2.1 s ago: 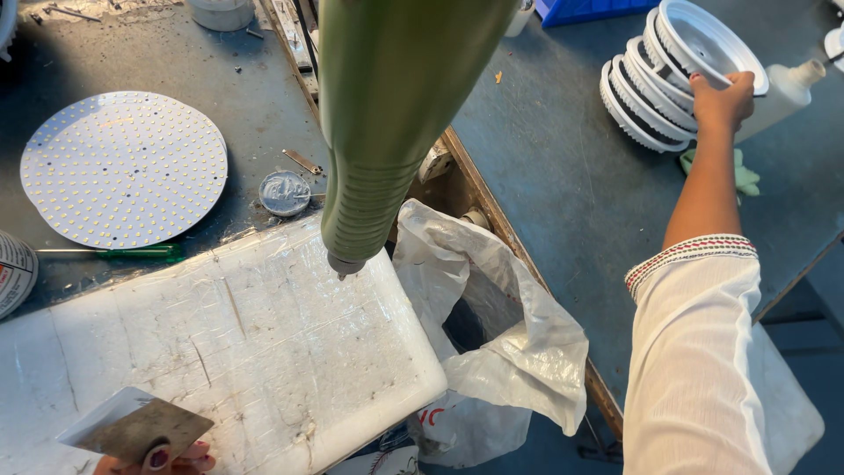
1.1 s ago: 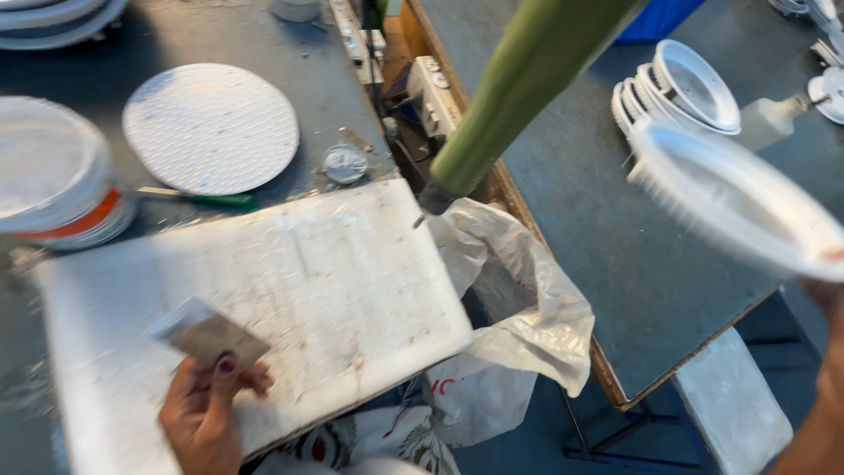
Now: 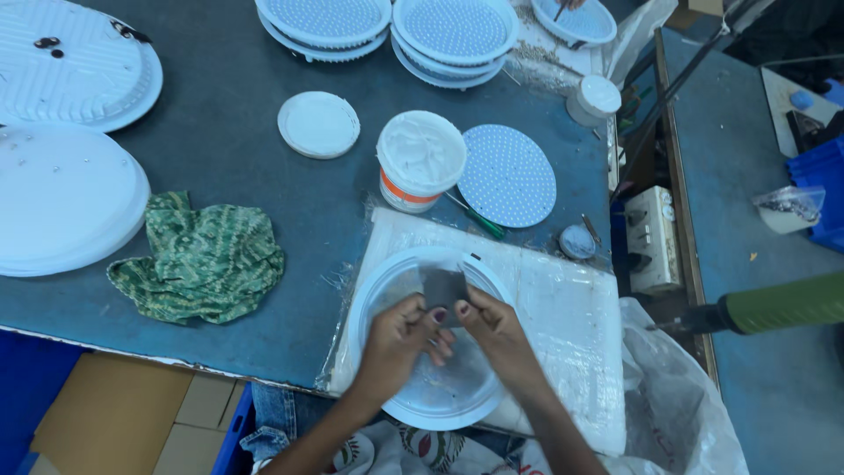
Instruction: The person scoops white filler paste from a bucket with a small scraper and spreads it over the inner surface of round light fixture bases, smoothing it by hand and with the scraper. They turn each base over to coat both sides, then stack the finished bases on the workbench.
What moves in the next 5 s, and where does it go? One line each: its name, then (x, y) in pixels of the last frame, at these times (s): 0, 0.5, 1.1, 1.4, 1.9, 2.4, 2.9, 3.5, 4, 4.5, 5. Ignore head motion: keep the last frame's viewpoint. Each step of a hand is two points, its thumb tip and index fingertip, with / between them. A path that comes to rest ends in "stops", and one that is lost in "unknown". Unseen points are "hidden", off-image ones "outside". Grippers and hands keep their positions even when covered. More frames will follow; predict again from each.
small metal scraper: (443, 290) (469, 139) (439, 165) (452, 148) (462, 126) (447, 138) (471, 166) (437, 281) (472, 329) (523, 290) (475, 324)
round white light fixture base: (430, 338) (444, 337) (435, 325) (436, 326) (433, 324) (432, 324) (432, 321) (425, 320) (439, 332) (471, 339) (478, 329)
left hand: (438, 312)/(445, 320) (389, 295)/(378, 279) (379, 301)/(366, 297) (379, 298)/(366, 294) (377, 297)/(362, 297) (376, 295)/(363, 295) (377, 284)/(369, 288) (370, 279)/(382, 253) (388, 287)/(403, 258) (459, 314)/(466, 269) (465, 296)/(473, 255)
right hand: (466, 302)/(446, 296) (466, 148)/(468, 135) (445, 173)/(427, 173) (458, 146)/(443, 142) (464, 127)/(455, 122) (445, 145)/(435, 124) (479, 164)/(487, 151) (460, 330)/(440, 283) (491, 352)/(486, 324) (514, 293)/(509, 290) (477, 345)/(466, 310)

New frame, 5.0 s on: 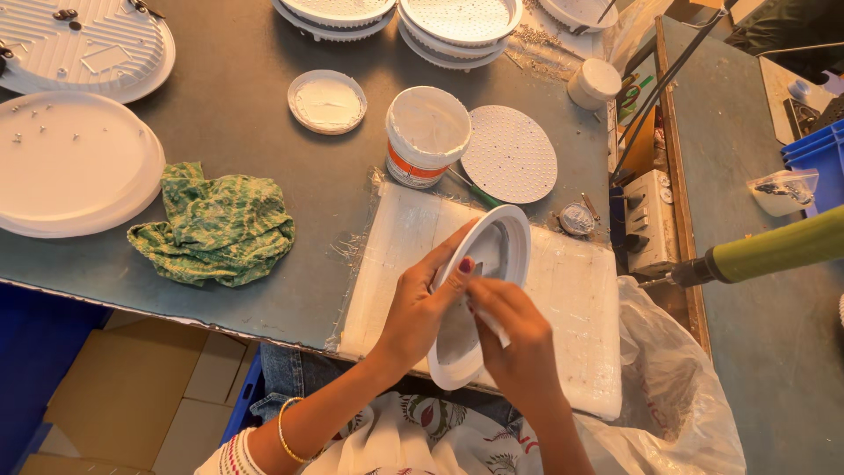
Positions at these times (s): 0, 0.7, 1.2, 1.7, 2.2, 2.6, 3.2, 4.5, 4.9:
small metal scraper: (477, 293) (512, 288) (492, 365) (525, 288) (487, 362) (506, 266) (533, 278) (446, 329) (499, 325)
left hand: (468, 262)/(475, 227) (463, 247)/(468, 213) (483, 286)/(483, 241) (466, 288)/(464, 242) (456, 285)/(457, 241) (459, 288)/(460, 244) (461, 295)/(462, 250) (452, 245)/(465, 217) (450, 242)/(461, 213)
right hand: (479, 313)/(469, 279) (517, 306)/(508, 278) (488, 367)/(484, 342) (511, 300)/(508, 283) (483, 365)/(477, 338) (507, 278)/(508, 248) (520, 273)/(519, 280) (455, 357)/(437, 319) (515, 348)/(502, 322)

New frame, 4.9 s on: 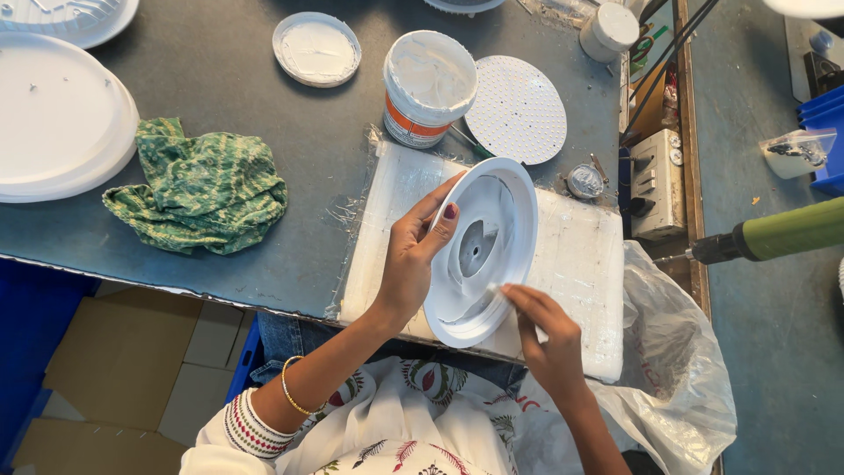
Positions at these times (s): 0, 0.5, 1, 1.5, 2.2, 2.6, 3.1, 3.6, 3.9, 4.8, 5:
small metal scraper: (501, 293) (487, 334) (477, 283) (523, 244) (509, 259) (533, 263) (505, 329) (486, 273) (536, 274) (530, 282) (551, 275)
round white light fixture base: (479, 252) (491, 259) (482, 256) (483, 258) (482, 257) (480, 258) (481, 258) (465, 262) (484, 273) stops
round LED board: (516, 111) (516, 111) (516, 111) (516, 111) (516, 111) (516, 111) (516, 111) (516, 111) (516, 111) (551, 72) (563, 131)
left hand: (454, 209)/(466, 178) (478, 239)/(481, 199) (458, 220)/(467, 188) (465, 224)/(472, 191) (464, 225)/(469, 190) (463, 229)/(467, 194) (452, 231)/(459, 197) (412, 218)/(422, 190) (435, 216)/(420, 177) (532, 101)/(533, 86) (533, 116)/(524, 116)
right hand: (517, 315)/(504, 290) (479, 338)/(477, 314) (482, 297)/(469, 263) (515, 243)/(510, 220) (509, 267)/(502, 245) (523, 267)/(516, 242) (509, 324)/(495, 291) (501, 287)/(489, 254) (539, 285)/(542, 265) (531, 282)/(534, 265) (549, 273)/(556, 257)

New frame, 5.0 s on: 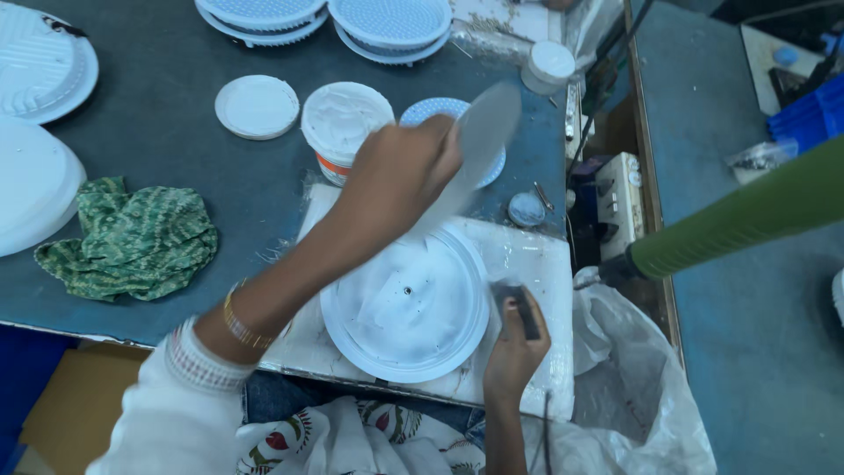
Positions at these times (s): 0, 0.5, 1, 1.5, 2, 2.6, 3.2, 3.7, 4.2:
small metal scraper: (514, 305) (506, 250) (450, 198) (398, 127) (397, 123) (415, 105) (406, 181) (389, 233) (472, 209)
round LED board: (462, 158) (401, 289) (330, 272) (273, 239) (281, 236) (293, 234) (328, 229) (374, 254) (379, 250)
left hand: (447, 147)/(442, 148) (334, 247)/(381, 240) (253, 260)/(349, 240) (200, 262)/(279, 223) (218, 257)/(296, 219) (231, 253)/(305, 221) (279, 236)/(351, 208) (329, 259)/(387, 235) (355, 268)/(411, 249)
right hand: (510, 303)/(519, 285) (507, 250)/(505, 236) (456, 201)/(458, 176) (400, 134)/(393, 126) (399, 132)/(386, 128) (405, 112)/(408, 88) (419, 200)/(415, 164) (402, 289)/(382, 232) (464, 213)/(463, 202)

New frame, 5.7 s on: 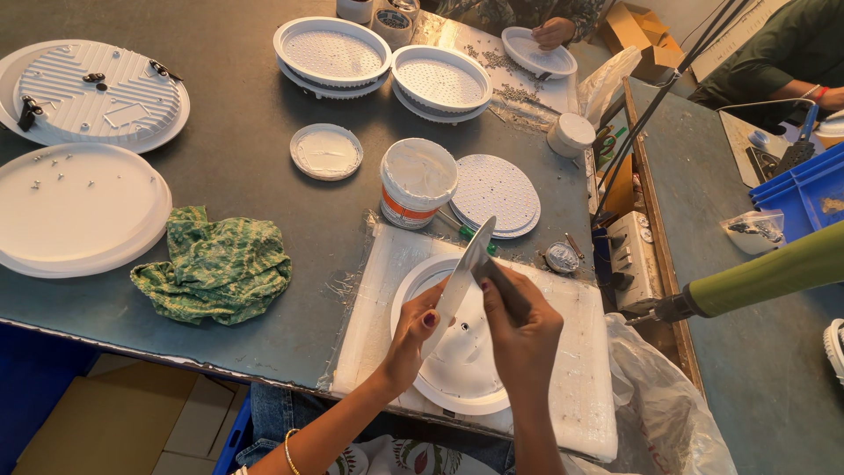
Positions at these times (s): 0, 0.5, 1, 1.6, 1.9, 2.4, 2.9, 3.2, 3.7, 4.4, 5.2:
small metal scraper: (498, 285) (439, 341) (479, 276) (470, 314) (459, 285) (461, 332) (458, 273) (444, 342) (445, 273) (429, 279) (447, 329)
round LED board: (458, 286) (445, 270) (434, 268) (425, 259) (418, 257) (442, 254) (424, 270) (421, 276) (419, 273) (415, 278) (428, 269)
left hand: (430, 315)/(466, 276) (400, 278)/(436, 271) (385, 264)/(430, 252) (383, 276)/(422, 257) (379, 273)/(418, 259) (427, 305)/(432, 252) (397, 305)/(429, 279) (393, 310)/(424, 290) (380, 302)/(414, 282) (366, 286)/(406, 267) (404, 303)/(425, 263)
right hand: (487, 286)/(490, 268) (439, 347)/(428, 319) (485, 291)/(477, 259) (471, 325)/(466, 294) (459, 293)/(452, 269) (444, 338)/(442, 333) (454, 277)/(452, 256) (437, 345)/(429, 321) (447, 282)/(441, 258) (440, 299)/(424, 270) (435, 325)/(429, 320)

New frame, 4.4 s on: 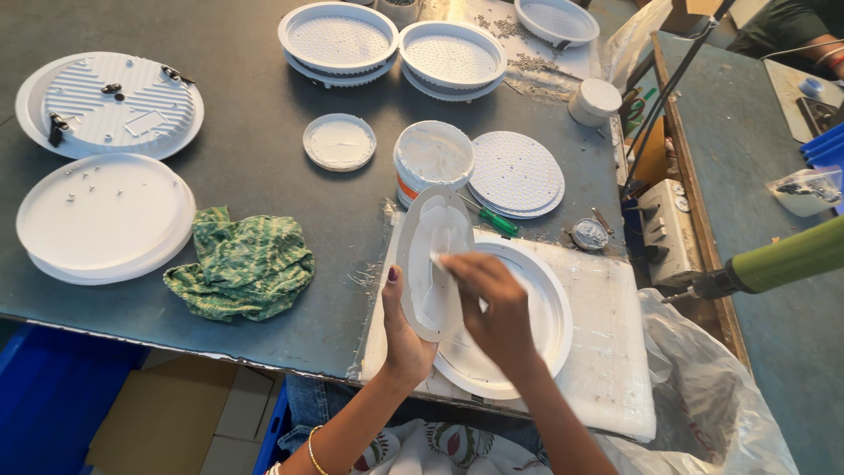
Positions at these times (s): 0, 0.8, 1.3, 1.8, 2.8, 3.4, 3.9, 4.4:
small metal scraper: (451, 265) (472, 314) (442, 296) (588, 306) (586, 317) (583, 319) (552, 314) (559, 328)
round white light fixture base: (498, 318) (498, 318) (498, 318) (498, 318) (473, 321) (424, 124) (308, 19) (318, 29)
round LED board: (437, 264) (449, 254) (445, 254) (438, 250) (471, 319) (421, 125) (303, 15) (313, 27)
left hand: (388, 275)/(427, 253) (426, 291)/(447, 248) (405, 274)/(438, 256) (402, 271)/(438, 233) (410, 307)/(394, 282) (331, 142)/(335, 153) (295, 40)/(267, 34) (291, 49)/(284, 58)
right hand: (463, 285)/(445, 257) (460, 311)/(454, 305) (448, 307)/(436, 260) (580, 320)/(582, 290) (586, 328)/(591, 310) (583, 331)/(587, 314) (553, 333)/(557, 317) (551, 328)/(554, 311)

